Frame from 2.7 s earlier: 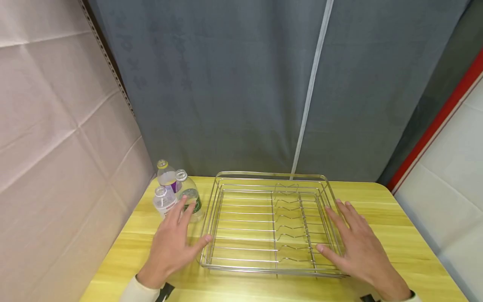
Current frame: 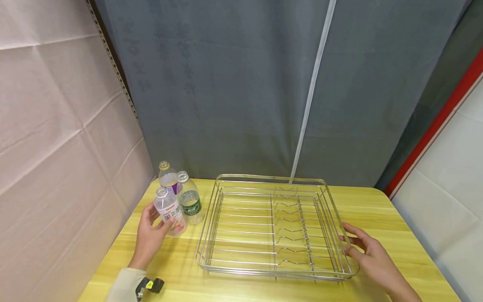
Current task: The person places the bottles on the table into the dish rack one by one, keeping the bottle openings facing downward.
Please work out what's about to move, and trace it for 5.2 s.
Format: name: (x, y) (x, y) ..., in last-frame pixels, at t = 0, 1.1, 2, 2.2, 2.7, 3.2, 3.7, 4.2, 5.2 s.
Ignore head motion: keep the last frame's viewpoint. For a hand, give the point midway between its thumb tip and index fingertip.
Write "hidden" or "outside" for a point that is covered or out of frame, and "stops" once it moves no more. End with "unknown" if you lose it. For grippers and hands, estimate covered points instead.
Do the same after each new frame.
pink and white label peach tea bottle: (171, 212) (169, 210) (192, 206) (202, 207) (230, 213) (250, 231) (256, 234) (257, 235) (261, 207)
left hand: (162, 211) (161, 209) (187, 202) (198, 203) (229, 215) (252, 233) (259, 237) (260, 237) (228, 198)
right hand: (344, 236) (347, 232) (344, 217) (336, 215) (311, 215) (280, 227) (268, 234) (269, 234) (286, 210)

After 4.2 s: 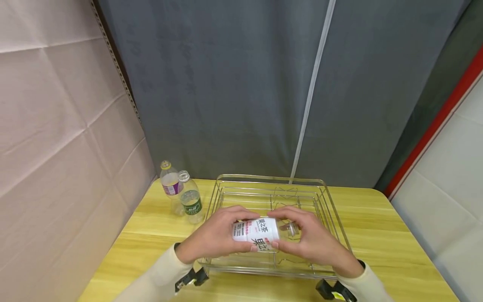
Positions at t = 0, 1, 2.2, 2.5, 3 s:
pink and white label peach tea bottle: (257, 232) (261, 205) (254, 198) (253, 197) (247, 194)
left hand: (259, 235) (228, 196) (230, 190) (229, 189) (225, 184)
right hand: (268, 232) (285, 209) (278, 207) (277, 207) (286, 207)

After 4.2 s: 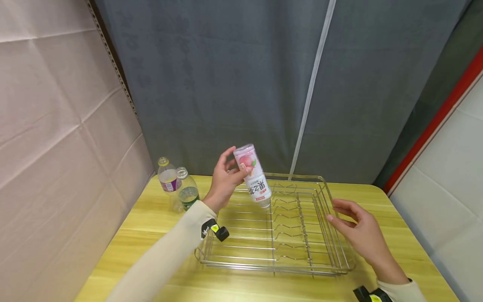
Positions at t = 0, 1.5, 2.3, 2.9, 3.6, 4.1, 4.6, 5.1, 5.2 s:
pink and white label peach tea bottle: (254, 175) (267, 196) stops
left hand: (242, 158) (263, 175) (263, 176) (259, 172) (247, 170) (226, 176) (203, 181) (182, 188) (181, 188)
right hand: (331, 208) (340, 221) stops

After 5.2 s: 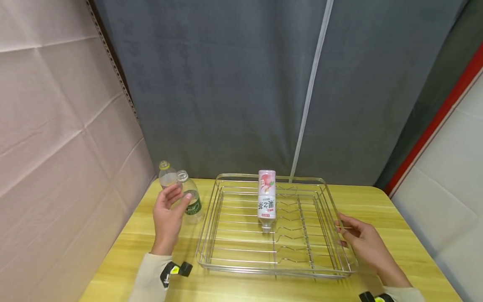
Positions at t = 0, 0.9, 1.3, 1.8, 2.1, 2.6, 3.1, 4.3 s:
clear bottle with green label: (190, 197) (190, 197) (189, 196) (188, 195) (187, 196) (187, 197) (185, 194) (219, 183)
left hand: (182, 191) (182, 197) (185, 198) (185, 199) (184, 200) (183, 202) (181, 199) (216, 187)
right hand: (341, 223) (340, 224) (340, 223) (341, 222) (341, 223) (341, 222) (343, 219) (318, 200)

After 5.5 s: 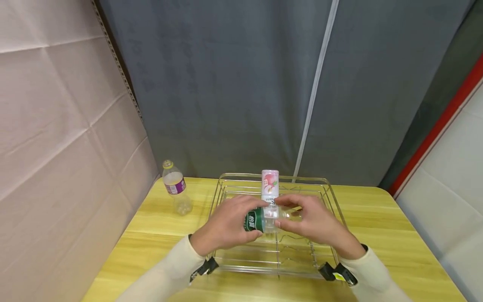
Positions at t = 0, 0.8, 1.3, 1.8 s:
clear bottle with green label: (262, 219) (264, 215) (267, 205) (266, 195)
left hand: (265, 222) (262, 215) (243, 188) (225, 179)
right hand: (275, 215) (279, 217) (284, 209) (285, 202)

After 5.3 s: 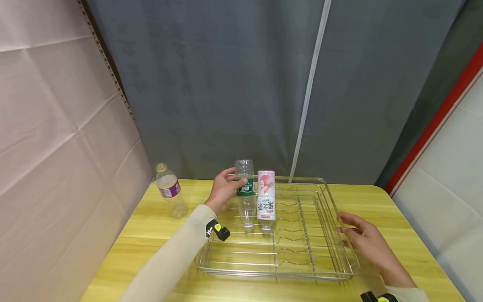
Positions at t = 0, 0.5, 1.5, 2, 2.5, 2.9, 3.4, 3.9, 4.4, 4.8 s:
left hand: (240, 174) (242, 177) (239, 174) (228, 168) (209, 178) (185, 196) (168, 200) (163, 201) (167, 196) (167, 194)

